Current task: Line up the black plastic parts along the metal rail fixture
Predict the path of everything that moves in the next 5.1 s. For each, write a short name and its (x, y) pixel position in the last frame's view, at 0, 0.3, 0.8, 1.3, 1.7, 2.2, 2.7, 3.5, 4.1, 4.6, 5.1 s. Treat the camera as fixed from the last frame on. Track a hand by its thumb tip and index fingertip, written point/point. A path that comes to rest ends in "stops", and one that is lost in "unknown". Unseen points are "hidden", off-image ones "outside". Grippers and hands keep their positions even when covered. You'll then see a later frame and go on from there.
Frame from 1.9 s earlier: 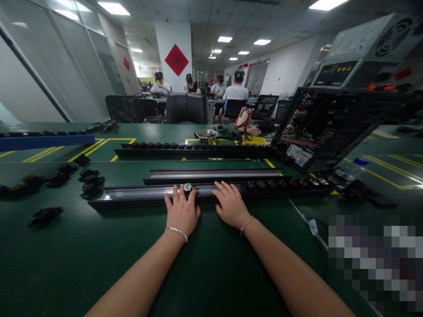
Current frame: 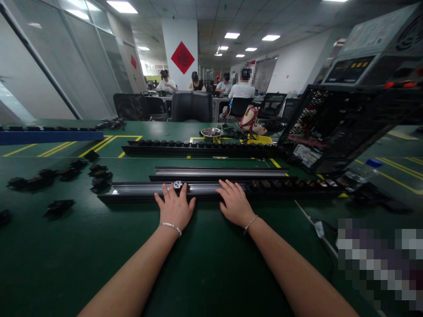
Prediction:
black plastic part: (178, 185) (175, 185) (171, 185) (167, 185) (165, 185) (160, 185) (157, 185) (147, 186) (139, 186) (135, 186) (129, 186)
left hand: (193, 198)/(184, 184) (189, 196)/(181, 184) (183, 193)/(179, 184) (177, 191)/(175, 185) (173, 190)/(173, 184) (168, 188)/(168, 184) (164, 188)/(165, 184) (154, 187)/(156, 184) (146, 187)/(146, 185) (144, 186)/(144, 184) (136, 186)/(131, 183)

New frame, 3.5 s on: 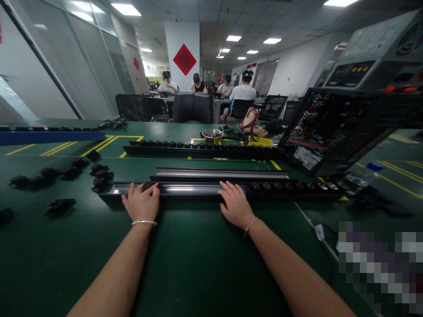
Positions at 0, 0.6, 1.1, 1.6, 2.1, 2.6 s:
black plastic part: (147, 187) (139, 187) (136, 186) (130, 186) (120, 187) (116, 186)
left hand: (154, 188)/(156, 184) (146, 187)/(147, 185) (145, 187)/(145, 184) (136, 186)/(131, 183) (130, 184)/(129, 185) (126, 183)/(127, 184)

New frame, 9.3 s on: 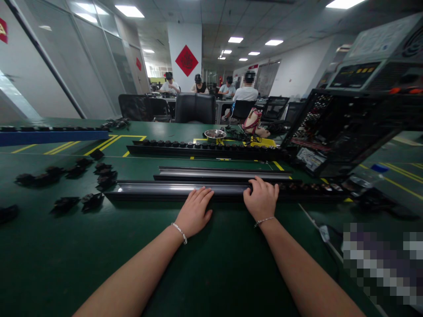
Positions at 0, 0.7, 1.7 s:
black plastic part: (256, 186) (254, 185) (239, 188)
right hand: (250, 189)/(249, 182) (248, 188)/(247, 182) (240, 192)/(235, 184)

